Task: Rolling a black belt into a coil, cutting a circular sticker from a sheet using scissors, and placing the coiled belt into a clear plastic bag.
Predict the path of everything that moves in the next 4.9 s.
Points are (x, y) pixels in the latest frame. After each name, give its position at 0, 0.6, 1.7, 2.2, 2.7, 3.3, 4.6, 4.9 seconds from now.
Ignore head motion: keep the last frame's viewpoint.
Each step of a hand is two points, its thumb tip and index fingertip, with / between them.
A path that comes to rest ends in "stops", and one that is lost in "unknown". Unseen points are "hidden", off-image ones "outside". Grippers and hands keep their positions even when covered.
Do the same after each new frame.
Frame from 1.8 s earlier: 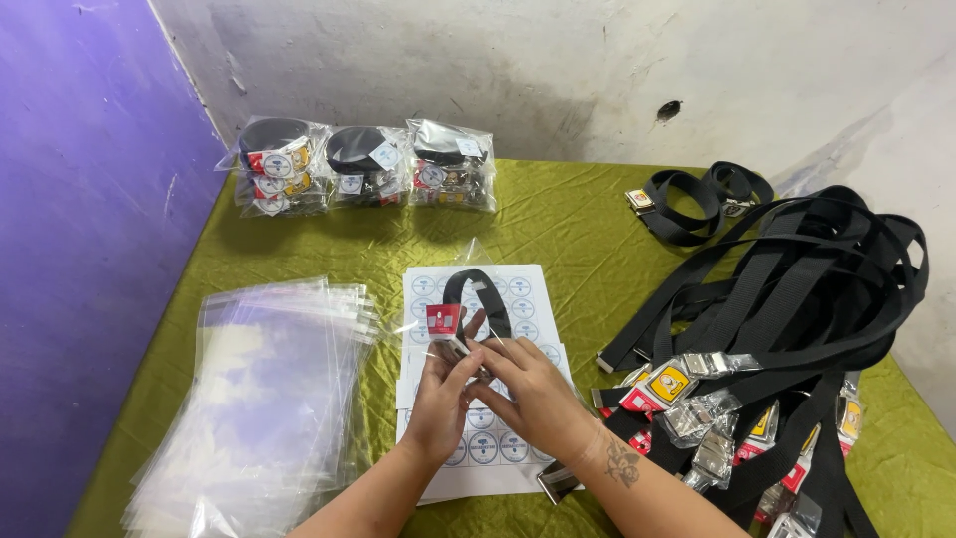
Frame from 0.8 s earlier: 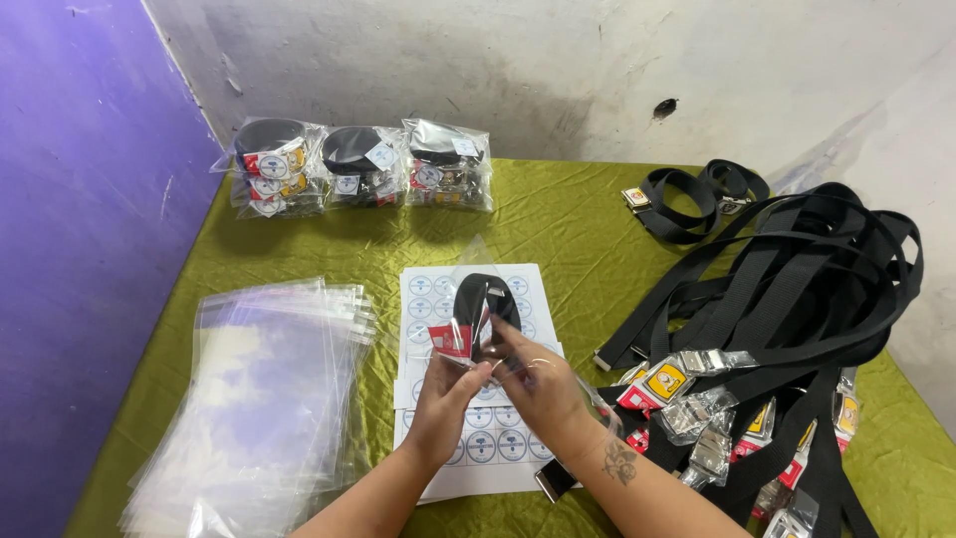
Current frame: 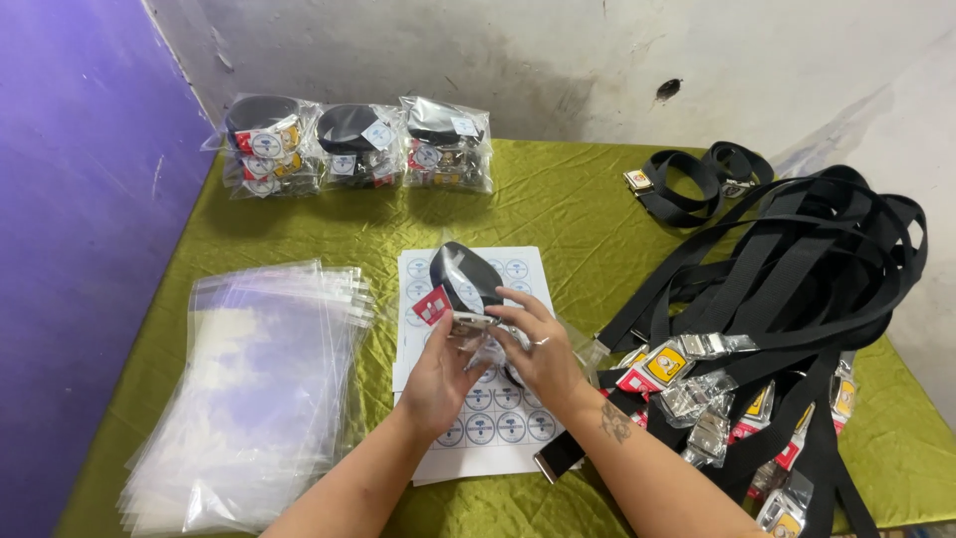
clear plastic bag: (493, 309) (504, 288) stops
black-handled scissors: (511, 369) (511, 369) (522, 351) (505, 368) (573, 312) (552, 313) (453, 382) (451, 381)
strip of round stickers: hidden (467, 370) (464, 367) (432, 310) (453, 312) (440, 343) (400, 365) (401, 367)
left hand: (446, 318)/(476, 314) (433, 330)/(430, 298) (430, 376)/(433, 356) (411, 320)/(408, 308) (418, 329)/(416, 316) (474, 378)/(490, 374) (433, 356)/(439, 357) (436, 358)/(438, 361)
right hand: (493, 328)/(486, 308) (547, 341)/(523, 316) (536, 379)/(542, 369) (529, 391)/(530, 369) (545, 338)/(554, 321) (519, 330)/(534, 324) (458, 416)/(449, 407) (459, 416)/(450, 406)

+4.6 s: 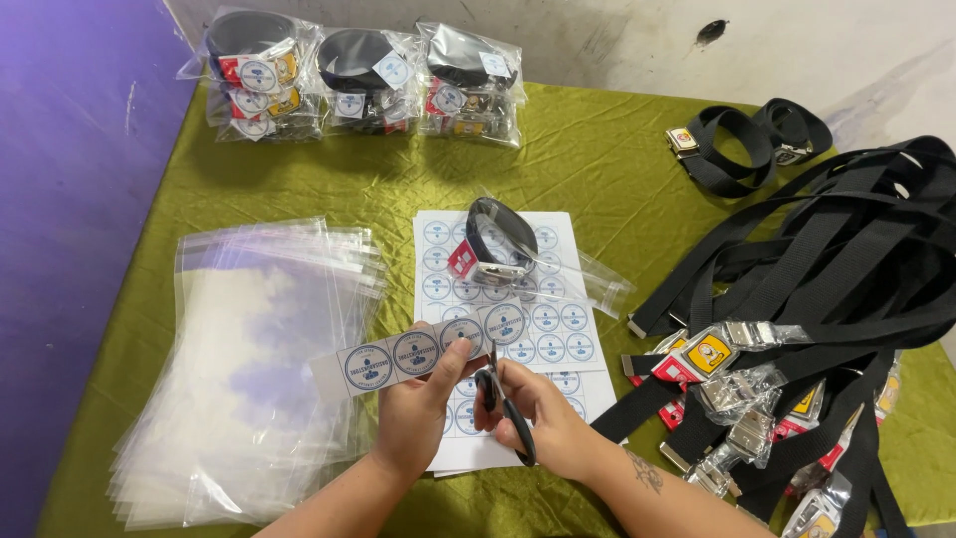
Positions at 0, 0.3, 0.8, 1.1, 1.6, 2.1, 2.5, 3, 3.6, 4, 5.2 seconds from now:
black-handled scissors: (500, 395) (500, 394) (499, 394) (497, 393) (493, 391) (493, 386) (498, 383) (497, 382) (496, 376) (518, 373) (529, 385)
strip of round stickers: (421, 351) (423, 353) (422, 353) (421, 353) (416, 354) (416, 351) (422, 353) (422, 353) (384, 332) (401, 331) (490, 355)
left hand: (462, 345)/(467, 344) (465, 348)/(466, 349) (465, 349)/(470, 345) (465, 349)/(467, 343) (460, 346)/(460, 346) (457, 346)/(456, 344) (466, 348)/(460, 359) (466, 349)/(462, 356) (429, 317)/(431, 309) (443, 320)/(442, 359) (534, 397)/(535, 378)
right hand: (498, 424)/(478, 402) (500, 425)/(479, 401) (500, 427)/(483, 409) (495, 421)/(485, 412) (476, 411)/(486, 411) (474, 411)/(492, 410) (478, 404)/(494, 404) (480, 405)/(493, 404) (478, 400)/(488, 403) (532, 389)/(549, 375) (606, 299)/(591, 277)

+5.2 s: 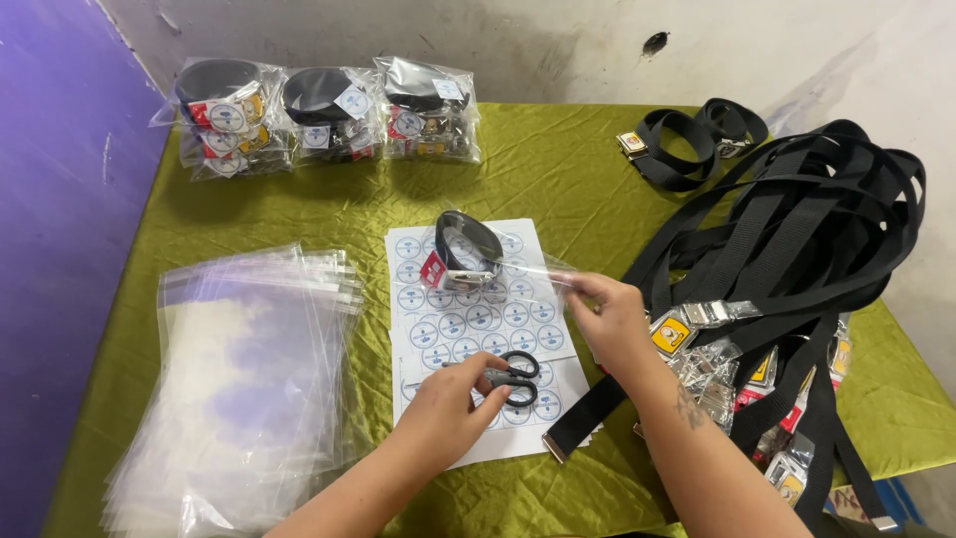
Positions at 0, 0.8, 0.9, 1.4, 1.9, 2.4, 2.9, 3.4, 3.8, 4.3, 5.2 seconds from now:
coiled black belt: (466, 250) (466, 250) (455, 247) (448, 257) (455, 269) (461, 271) (465, 273) (467, 275) (464, 277) (468, 280) (474, 283)
clear plastic bag: (505, 269) (493, 258) (494, 258) (500, 257) (505, 284) (511, 287) (514, 290) (520, 296) (517, 298) (521, 305) (524, 307)
single round sticker: hidden (461, 274) (462, 265) (477, 245) (466, 292) (469, 293) (453, 292) (462, 291) (460, 299) (467, 303) (471, 305)
left hand: (507, 390)/(508, 373) (431, 289)/(411, 255) (425, 290)/(409, 259) (399, 283)/(379, 288) (417, 287)/(451, 274) (465, 290)/(458, 272) (478, 301)/(451, 266) (441, 293)/(455, 277) (446, 296)/(445, 265) (452, 295)/(448, 266) (454, 296)/(458, 275)
right hand: (568, 295)/(553, 276) (477, 277)/(475, 276) (471, 270)/(472, 264) (487, 247)/(487, 253) (469, 291)/(465, 284) (480, 287)/(486, 310) (481, 298)/(469, 299) (487, 299)/(476, 281) (489, 299)/(471, 286) (488, 309)/(473, 297) (497, 321)/(475, 300)

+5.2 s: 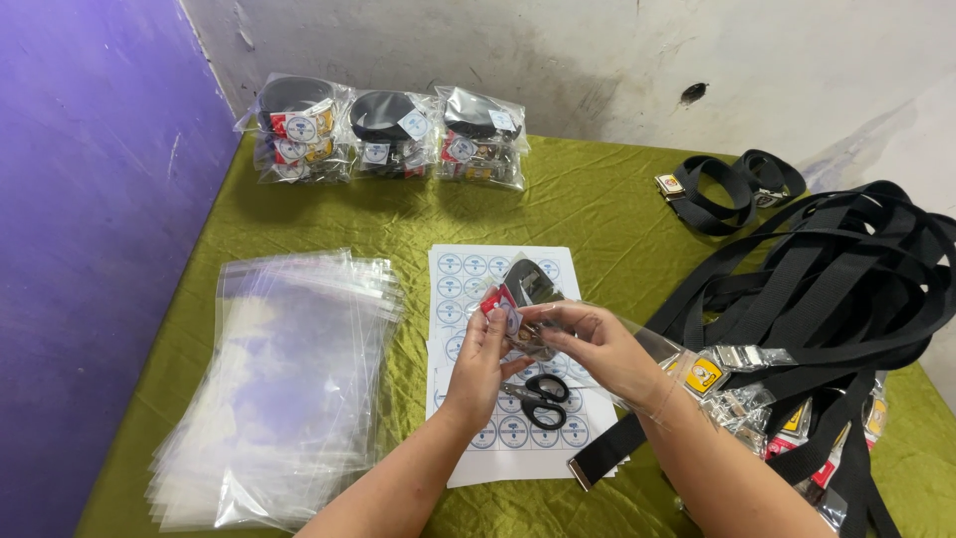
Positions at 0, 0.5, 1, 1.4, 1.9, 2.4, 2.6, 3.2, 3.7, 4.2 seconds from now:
right hand: (536, 339)/(517, 317) (536, 339)/(518, 315) (533, 342)/(521, 312) (532, 344)/(518, 320) (533, 334)/(522, 325) (527, 365)/(514, 335) (526, 346)/(525, 325) (536, 332)/(527, 301) (542, 335)/(519, 315) (540, 341)/(516, 324)

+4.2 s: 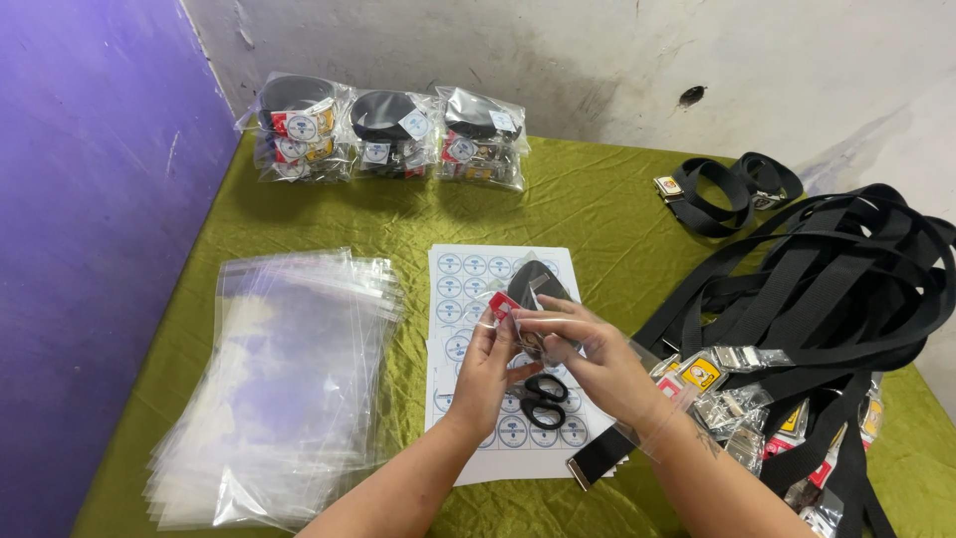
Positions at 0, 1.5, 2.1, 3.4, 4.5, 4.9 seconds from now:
coiled black belt: (533, 302) (537, 304) (521, 301) (516, 314) (501, 318) (500, 321)
clear plastic bag: (563, 339) (573, 340) (563, 322) (557, 271) (511, 270) (508, 269)
left hand: (506, 319)/(505, 297) (518, 332)/(508, 304) (488, 316)/(503, 309) (493, 292)/(490, 275) (469, 286)/(468, 281) (468, 288)/(472, 291)
right hand: (541, 340)/(517, 323) (533, 327)/(537, 317) (550, 320)/(530, 301) (556, 296)/(545, 276) (543, 295)/(541, 283) (537, 303)/(539, 292)

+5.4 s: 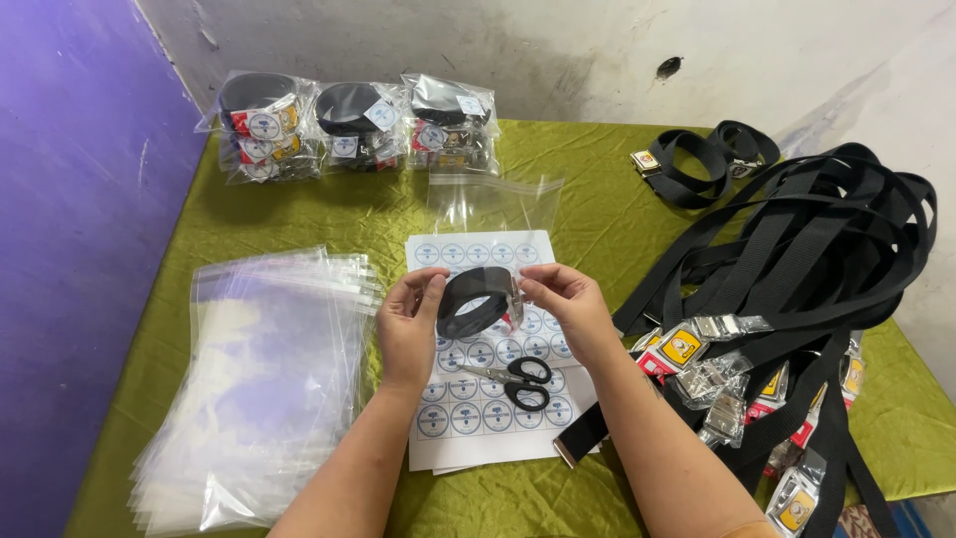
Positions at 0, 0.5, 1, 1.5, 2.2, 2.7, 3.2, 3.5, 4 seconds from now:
coiled black belt: (478, 303) (478, 305) (470, 312) (471, 319) (477, 313) (478, 283) (480, 295) (480, 297) (504, 265)
clear plastic bag: (484, 256) (485, 263) (479, 266) (476, 279) (481, 313) (481, 277) (482, 304) (483, 306) (507, 268)
left hand: (440, 276)/(443, 272) (431, 273)/(435, 267) (418, 270)/(423, 272) (415, 276)/(418, 292) (410, 269)/(402, 263) (454, 277)/(460, 279) (461, 285)/(460, 297) (458, 284)/(455, 298) (442, 282)/(440, 270)
right hand: (518, 284)/(520, 271) (534, 272)/(527, 261) (536, 270)/(528, 269) (541, 281)/(545, 241) (501, 315)/(518, 306) (522, 275)/(515, 307) (517, 286)/(508, 293) (515, 289)/(507, 299) (534, 273)/(529, 274)

